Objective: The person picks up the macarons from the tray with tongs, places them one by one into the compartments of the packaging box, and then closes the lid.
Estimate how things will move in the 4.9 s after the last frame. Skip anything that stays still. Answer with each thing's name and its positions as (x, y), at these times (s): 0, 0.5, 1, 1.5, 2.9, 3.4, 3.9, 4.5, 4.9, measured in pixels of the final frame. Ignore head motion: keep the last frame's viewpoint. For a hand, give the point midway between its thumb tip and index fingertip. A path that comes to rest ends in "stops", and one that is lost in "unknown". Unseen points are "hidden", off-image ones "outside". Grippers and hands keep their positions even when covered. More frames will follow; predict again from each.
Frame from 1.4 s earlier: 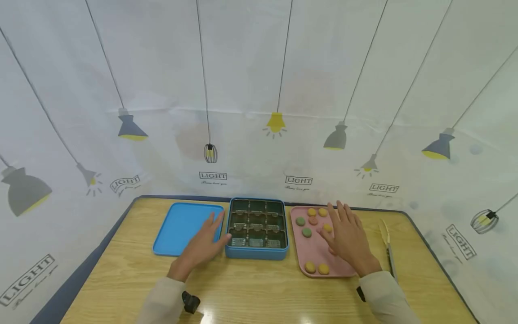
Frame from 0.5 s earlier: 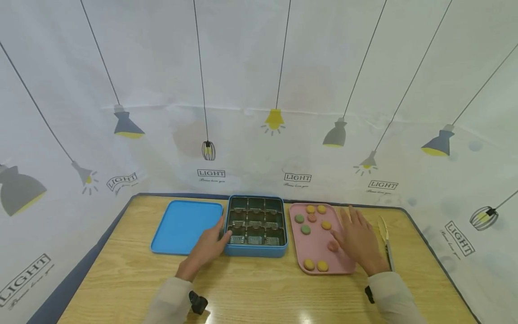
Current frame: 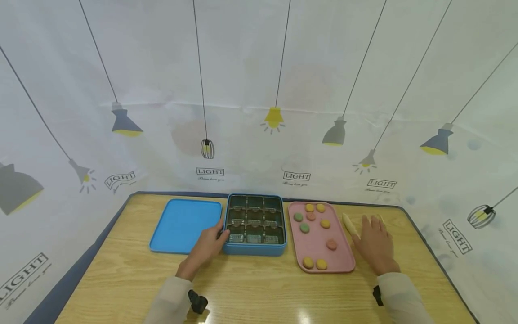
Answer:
yellow-tipped metal tongs: (372, 241) (371, 240) (371, 240) (350, 230) (312, 219) (295, 214) (299, 214) (326, 220) (326, 222)
green macaron: (298, 217) (298, 217) (298, 217) (298, 217) (291, 200) (274, 198) (270, 208) stops
right hand: (354, 222) (363, 233) (365, 239) (341, 226) (308, 217) (292, 212) (298, 218) (323, 222) (322, 223)

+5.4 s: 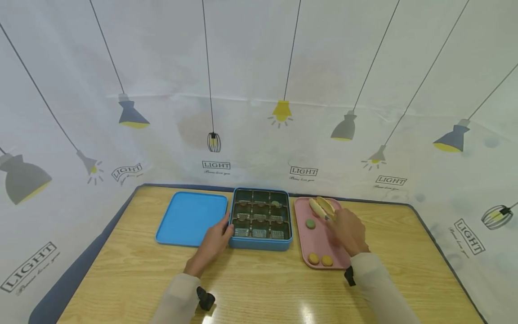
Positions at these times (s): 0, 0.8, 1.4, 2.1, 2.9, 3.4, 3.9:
yellow-tipped metal tongs: (333, 220) (315, 219) (308, 221) (327, 221) (337, 227) (336, 224) (326, 224)
yellow macaron: (316, 202) (290, 199) (278, 218) stops
pink macaron: hidden hidden hidden hidden (317, 212) (315, 206) (298, 206)
right hand: (328, 219) (308, 215) (304, 223) (323, 221) (334, 223) (331, 222) (321, 220)

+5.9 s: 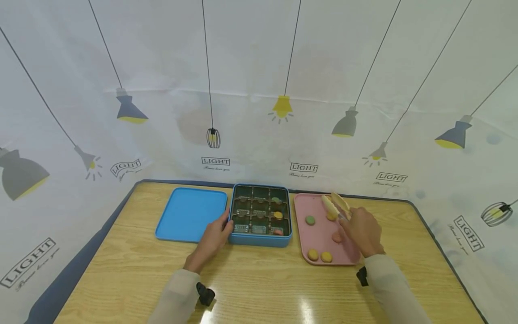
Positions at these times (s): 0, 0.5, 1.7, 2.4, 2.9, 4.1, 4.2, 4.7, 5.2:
yellow-tipped metal tongs: (346, 216) (342, 216) (306, 205) (289, 205) (307, 207) (338, 236) (338, 236) (333, 230) (318, 221)
yellow macaron: (329, 199) (328, 199) (284, 187) (259, 199) stops
green macaron: (310, 220) (310, 220) hidden hidden hidden (311, 219) (311, 219) (306, 213) (289, 202)
right hand: (340, 215) (339, 217) (300, 203) (287, 206) (300, 205) (332, 230) (332, 231) (328, 226) (313, 217)

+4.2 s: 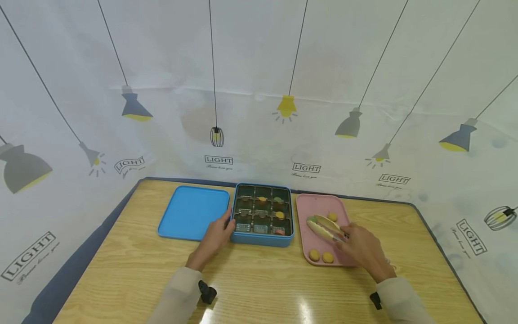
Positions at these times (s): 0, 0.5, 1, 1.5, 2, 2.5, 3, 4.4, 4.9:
yellow-tipped metal tongs: (340, 237) (335, 231) (320, 222) (298, 216) (293, 215) (300, 215) (320, 218) (354, 235) (344, 231)
green macaron: (312, 220) (308, 213) (292, 202) (271, 199) (262, 213) stops
yellow macaron: (332, 217) (332, 217) (332, 217) (332, 217) (332, 217) hidden hidden (333, 216) (321, 211)
right hand: (334, 232) (330, 227) (315, 218) (296, 214) (290, 213) (297, 213) (316, 216) (349, 231) (336, 228)

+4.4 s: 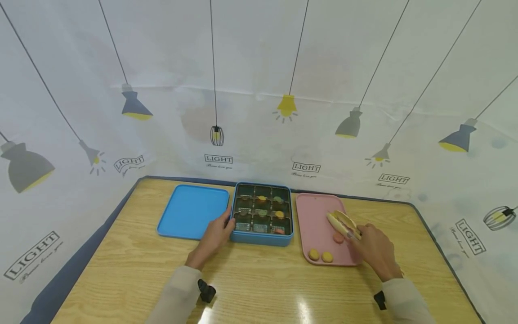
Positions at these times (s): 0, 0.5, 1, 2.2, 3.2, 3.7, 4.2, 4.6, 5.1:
yellow-tipped metal tongs: (354, 235) (343, 231) (328, 229) (295, 232) (294, 231) (305, 229) (327, 236) (347, 243) (364, 252)
yellow macaron: (333, 216) (321, 211) (305, 209) (266, 215) (262, 228) stops
right hand: (349, 230) (336, 227) (323, 225) (293, 230) (291, 229) (302, 227) (323, 233) (342, 240) (358, 249)

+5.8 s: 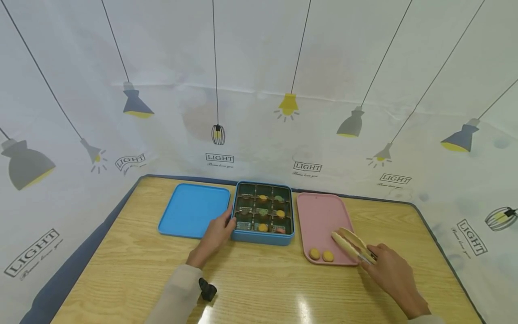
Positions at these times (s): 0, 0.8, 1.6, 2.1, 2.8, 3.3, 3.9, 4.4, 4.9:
yellow-tipped metal tongs: (365, 253) (340, 233) (310, 214) (294, 206) (275, 201) (275, 199) (286, 202) (309, 215) (331, 230)
pink macaron: (338, 234) (315, 213) (287, 195) (270, 189) (253, 185) (246, 196) stops
right hand: (358, 250) (335, 229) (307, 213) (291, 206) (275, 199) (273, 195) (285, 200) (306, 212) (325, 225)

